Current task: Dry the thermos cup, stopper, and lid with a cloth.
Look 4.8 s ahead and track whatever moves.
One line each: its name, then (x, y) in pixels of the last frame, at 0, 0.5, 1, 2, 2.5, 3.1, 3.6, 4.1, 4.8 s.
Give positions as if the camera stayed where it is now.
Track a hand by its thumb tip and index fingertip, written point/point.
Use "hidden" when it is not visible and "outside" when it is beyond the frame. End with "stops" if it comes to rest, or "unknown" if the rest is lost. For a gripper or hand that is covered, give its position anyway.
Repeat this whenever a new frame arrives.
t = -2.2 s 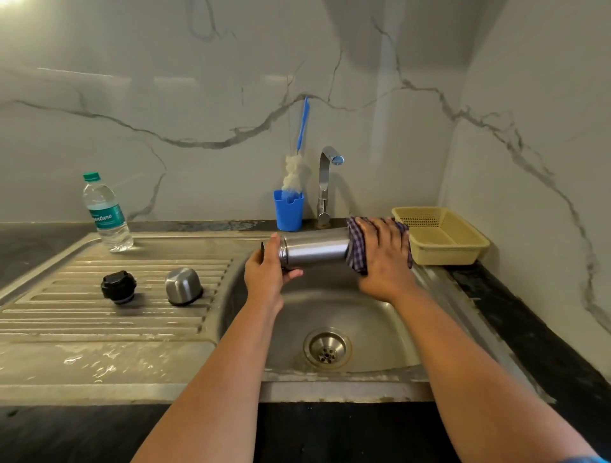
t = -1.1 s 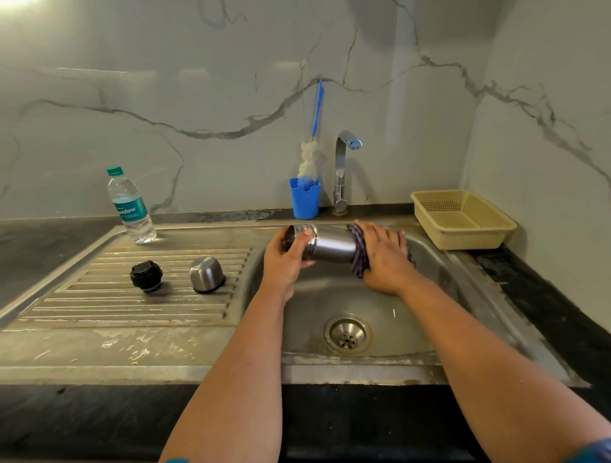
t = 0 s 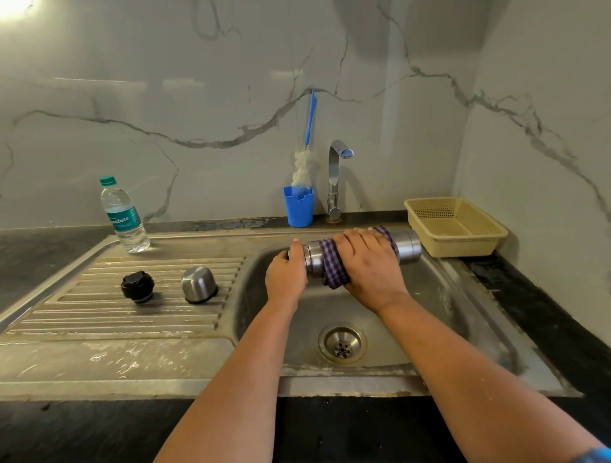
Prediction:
steel thermos flask: (357, 253) (360, 252) (355, 262) (358, 269) (347, 254) (348, 262) (344, 259) (361, 259) (341, 267)
purple checkered cloth: (338, 261) (330, 258) (329, 263) (325, 267) (355, 259) (332, 265) (360, 263) (330, 265) (399, 259)
left hand: (297, 239)/(309, 255) (308, 233)/(312, 247) (309, 235)/(306, 251) (307, 237)/(308, 257) (296, 236)/(300, 253) (294, 239)/(299, 255) (296, 232)/(299, 243) (302, 238)/(312, 252) (280, 250)/(288, 265)
right hand: (340, 271)/(337, 239) (323, 267)/(330, 230) (321, 279)/(328, 239) (315, 283)/(326, 244) (338, 280)/(345, 229) (318, 284)/(323, 237) (348, 285)/(351, 239) (327, 275)/(332, 236) (372, 259)/(379, 241)

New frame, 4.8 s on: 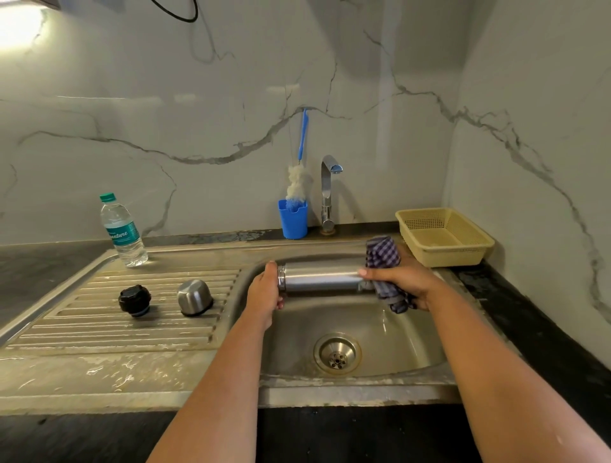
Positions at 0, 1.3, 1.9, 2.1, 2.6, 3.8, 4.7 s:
steel thermos flask: (331, 279) (319, 277) (301, 272) (281, 263) (281, 260) (288, 238) (288, 242)
purple checkered cloth: (387, 270) (334, 263) (361, 274) (375, 269) (325, 263) (344, 261) (351, 285)
left hand: (272, 263)/(281, 277) (337, 292)/(315, 269) (318, 271)/(290, 258) (285, 253)/(267, 259) (272, 247)/(272, 259) (280, 237)/(281, 242) (291, 247)/(287, 242)
right hand: (359, 270)/(368, 253) (315, 279)/(331, 228) (352, 255)/(357, 247) (383, 235)/(381, 241) (321, 273)/(317, 234) (337, 252)/(345, 227) (344, 260)/(332, 266)

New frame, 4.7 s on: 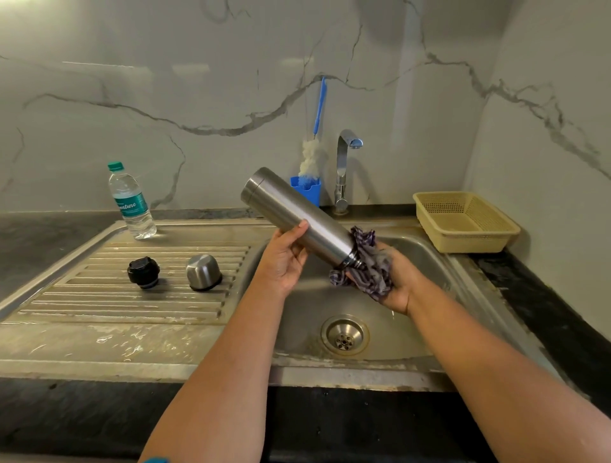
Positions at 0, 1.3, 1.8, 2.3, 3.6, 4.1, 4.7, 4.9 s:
steel thermos flask: (302, 220) (318, 248) (337, 274) (323, 255) (54, 237) stops
purple checkered cloth: (367, 266) (350, 278) (368, 298) (356, 283) (173, 278) (156, 286) (187, 273) (210, 274)
left hand: (306, 225)/(301, 219) (317, 242)/(303, 225) (328, 248)/(325, 234) (327, 240)/(317, 236) (61, 233)/(45, 216) (66, 242)/(53, 222) (123, 253)/(77, 226) (165, 273)/(141, 255)
right hand: (360, 240)/(348, 246) (332, 267)/(333, 234) (340, 274)/(333, 257) (338, 260)/(332, 249) (150, 250)/(171, 248) (127, 260)/(157, 253) (167, 241)/(189, 237) (188, 243)/(215, 238)

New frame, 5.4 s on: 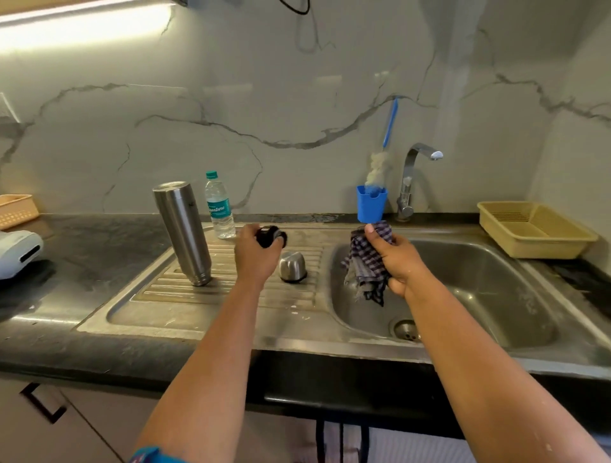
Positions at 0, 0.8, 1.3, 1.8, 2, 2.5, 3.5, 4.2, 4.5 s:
purple checkered cloth: (368, 262) (469, 241) (420, 267) (425, 267) (416, 265) (425, 264) (422, 262) (421, 260) (433, 266)
black thermos stopper: (270, 237) (411, 238) (408, 248) (406, 258) (401, 257) (404, 249) (403, 257) (401, 248) (394, 251)
left hand: (286, 238)/(270, 227) (403, 235)/(405, 234) (409, 241)/(414, 247) (409, 250)/(413, 253) (407, 250)/(409, 254) (412, 247)/(413, 248) (408, 242)/(409, 251) (404, 240)/(403, 250) (391, 237)/(390, 240)
right hand: (373, 223)/(372, 235) (498, 225)/(460, 221) (418, 238)/(420, 234) (434, 233)/(425, 236) (417, 240)/(411, 232) (419, 239)/(411, 240) (414, 240)/(415, 238) (415, 242)/(413, 242) (425, 248)/(428, 236)

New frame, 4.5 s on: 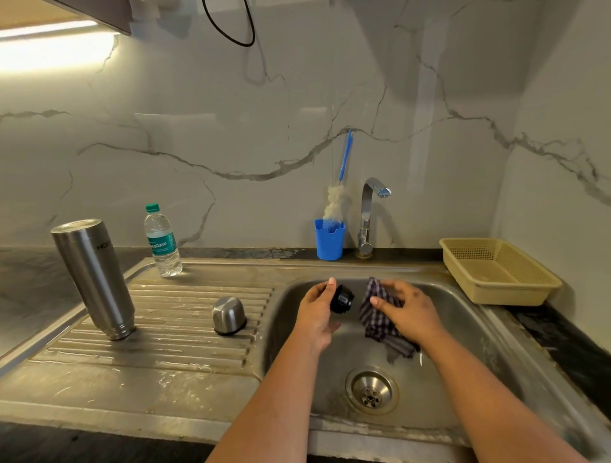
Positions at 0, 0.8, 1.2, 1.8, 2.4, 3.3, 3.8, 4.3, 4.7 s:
purple checkered cloth: (382, 318) (369, 312) (367, 309) (377, 315) (384, 315) (371, 316) (373, 321) (376, 317) (368, 320)
black thermos stopper: (341, 299) (348, 300) (340, 288) (347, 294) (350, 295) (343, 307) (346, 317) (345, 294) (340, 291)
left hand: (338, 283)/(338, 285) (347, 284)/(350, 287) (346, 280)/(342, 273) (343, 280)/(343, 290) (348, 284)/(354, 298) (347, 283)/(351, 306) (353, 296)/(355, 309) (348, 287)/(352, 292) (351, 284)/(351, 286)
right hand: (372, 297)/(378, 281) (364, 299)/(359, 284) (355, 292)/(355, 286) (363, 303)/(363, 290) (370, 305)/(369, 290) (361, 307)/(352, 296) (361, 310)/(353, 299) (368, 292)/(368, 290) (365, 294)/(369, 289)

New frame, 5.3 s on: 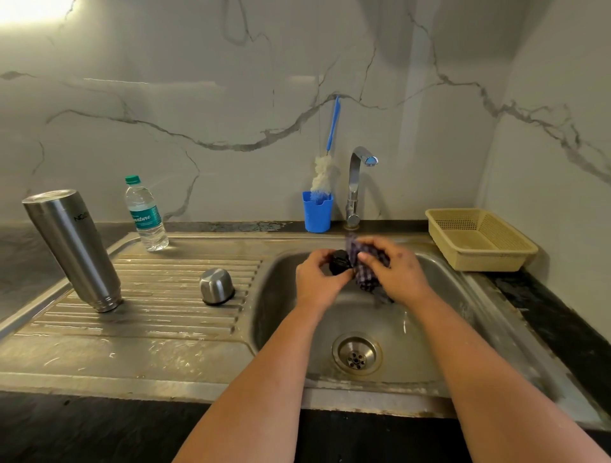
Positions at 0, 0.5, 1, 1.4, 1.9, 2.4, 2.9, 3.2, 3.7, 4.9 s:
purple checkered cloth: (368, 266) (364, 273) (360, 282) (369, 275) (367, 278) (372, 278) (362, 284) (348, 280) (232, 299) (287, 281)
black thermos stopper: (339, 262) (337, 268) (328, 268) (339, 267) (341, 261) (344, 266) (332, 257) (319, 257) (155, 292) (143, 293)
steel thermos lid cup: (217, 285) (217, 285) (217, 285) (217, 285) (217, 285) (217, 285) (217, 285) (217, 285) (217, 285) (227, 273)
left hand: (349, 269)/(332, 252) (353, 279)/(340, 258) (351, 279)/(336, 259) (358, 280)/(343, 260) (345, 254)/(346, 256) (349, 259)/(350, 257) (334, 253)/(333, 253) (328, 254)/(314, 249) (167, 302)/(152, 284) (238, 282)/(217, 270)
right hand: (358, 257)/(354, 242) (361, 264)/(352, 249) (357, 269)/(346, 257) (368, 262)/(357, 251) (366, 258)/(359, 243) (365, 259)/(360, 247) (363, 258)/(360, 251) (348, 253)/(347, 248) (225, 271)/(232, 264) (289, 256)/(291, 246)

